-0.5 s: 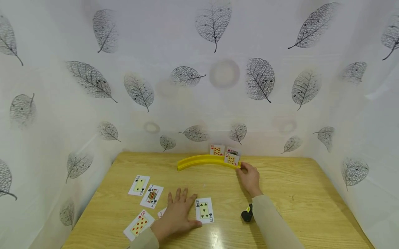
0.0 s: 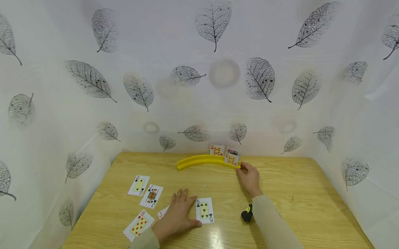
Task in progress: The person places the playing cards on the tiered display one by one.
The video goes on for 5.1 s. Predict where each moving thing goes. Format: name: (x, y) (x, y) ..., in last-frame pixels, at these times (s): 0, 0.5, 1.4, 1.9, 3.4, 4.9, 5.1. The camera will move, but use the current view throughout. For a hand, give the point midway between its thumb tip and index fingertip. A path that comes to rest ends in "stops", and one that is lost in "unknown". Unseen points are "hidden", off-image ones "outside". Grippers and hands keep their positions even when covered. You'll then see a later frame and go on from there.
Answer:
five of spades card: (204, 210) (204, 210) (205, 211) (205, 210) (210, 195) (213, 163) (213, 159)
left hand: (199, 211) (199, 212) (200, 212) (200, 211) (203, 189) (207, 160) (208, 157)

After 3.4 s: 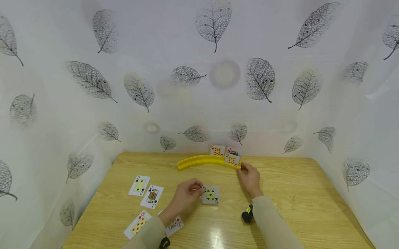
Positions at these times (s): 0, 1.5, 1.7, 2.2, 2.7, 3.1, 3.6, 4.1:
five of spades card: (210, 195) (213, 163) (213, 159) stops
left hand: (204, 189) (208, 160) (208, 157) (209, 154) stops

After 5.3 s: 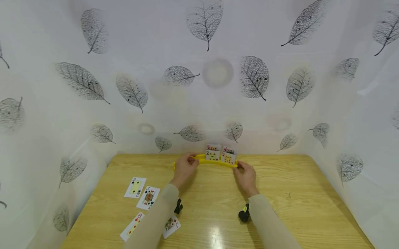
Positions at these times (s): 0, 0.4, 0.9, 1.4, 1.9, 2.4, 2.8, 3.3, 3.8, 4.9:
left hand: (197, 158) (182, 165) (166, 168) (147, 173) (134, 180) (131, 184) (134, 187) (133, 188) (133, 189) (124, 183)

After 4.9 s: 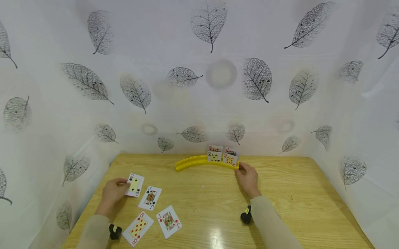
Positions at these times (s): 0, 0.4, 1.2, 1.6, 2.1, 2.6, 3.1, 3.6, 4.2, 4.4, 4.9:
two of spades card: (134, 185) (140, 177) (150, 169) (158, 165) (166, 161) (173, 157) (180, 155) (187, 153) (192, 151) (193, 150) (197, 151)
left hand: (126, 183) (132, 176) (143, 170) (150, 165) (159, 161) (166, 159) (174, 156) (181, 155) (187, 153) (188, 152) (191, 152)

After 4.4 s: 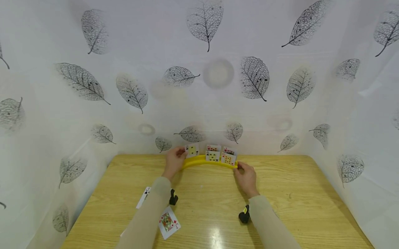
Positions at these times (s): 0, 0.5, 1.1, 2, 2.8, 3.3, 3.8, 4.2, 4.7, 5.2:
left hand: (186, 152) (189, 152) (190, 152) (191, 153) (188, 154) (177, 158) (163, 167) (157, 174) (151, 185) (148, 196)

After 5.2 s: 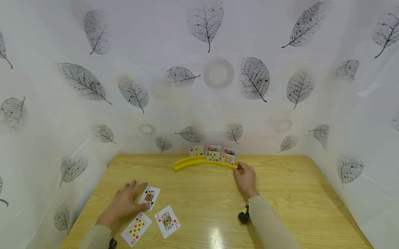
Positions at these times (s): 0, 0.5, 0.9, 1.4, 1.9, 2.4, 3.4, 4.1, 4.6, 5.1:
black jack playing card: (148, 199) (148, 199) (148, 199) (148, 199) (149, 198) (149, 198) (147, 197) (154, 190) (162, 182) (169, 175)
left hand: (148, 195) (147, 196) (148, 197) (148, 197) (148, 197) (148, 197) (143, 189) (149, 182) (156, 176) (164, 170)

